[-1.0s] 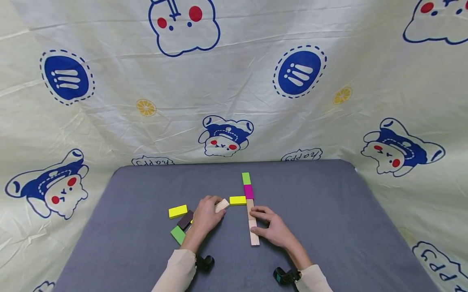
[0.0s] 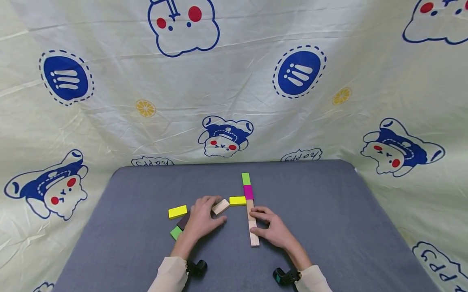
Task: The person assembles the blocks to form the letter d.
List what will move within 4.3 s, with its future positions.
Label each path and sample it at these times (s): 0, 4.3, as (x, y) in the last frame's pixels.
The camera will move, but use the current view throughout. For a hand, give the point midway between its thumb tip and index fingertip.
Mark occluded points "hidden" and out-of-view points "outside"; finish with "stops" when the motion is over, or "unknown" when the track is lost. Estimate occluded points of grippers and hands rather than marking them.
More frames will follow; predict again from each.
long yellow block: (178, 212) (190, 221)

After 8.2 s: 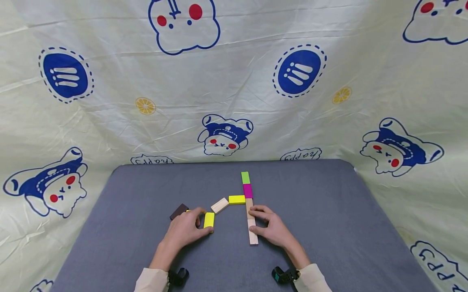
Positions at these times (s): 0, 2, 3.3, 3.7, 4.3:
left hand: (223, 219) (207, 208) (196, 208) stops

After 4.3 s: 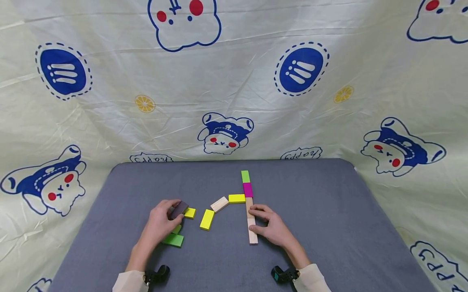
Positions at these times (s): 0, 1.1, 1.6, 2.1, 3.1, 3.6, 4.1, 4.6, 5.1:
dark brown block: (178, 211) (194, 231) (195, 239) (197, 240) (205, 241) stops
left hand: (196, 208) (209, 226) (211, 235) (209, 239) (219, 241) (221, 239) (223, 239) (221, 238) (212, 235)

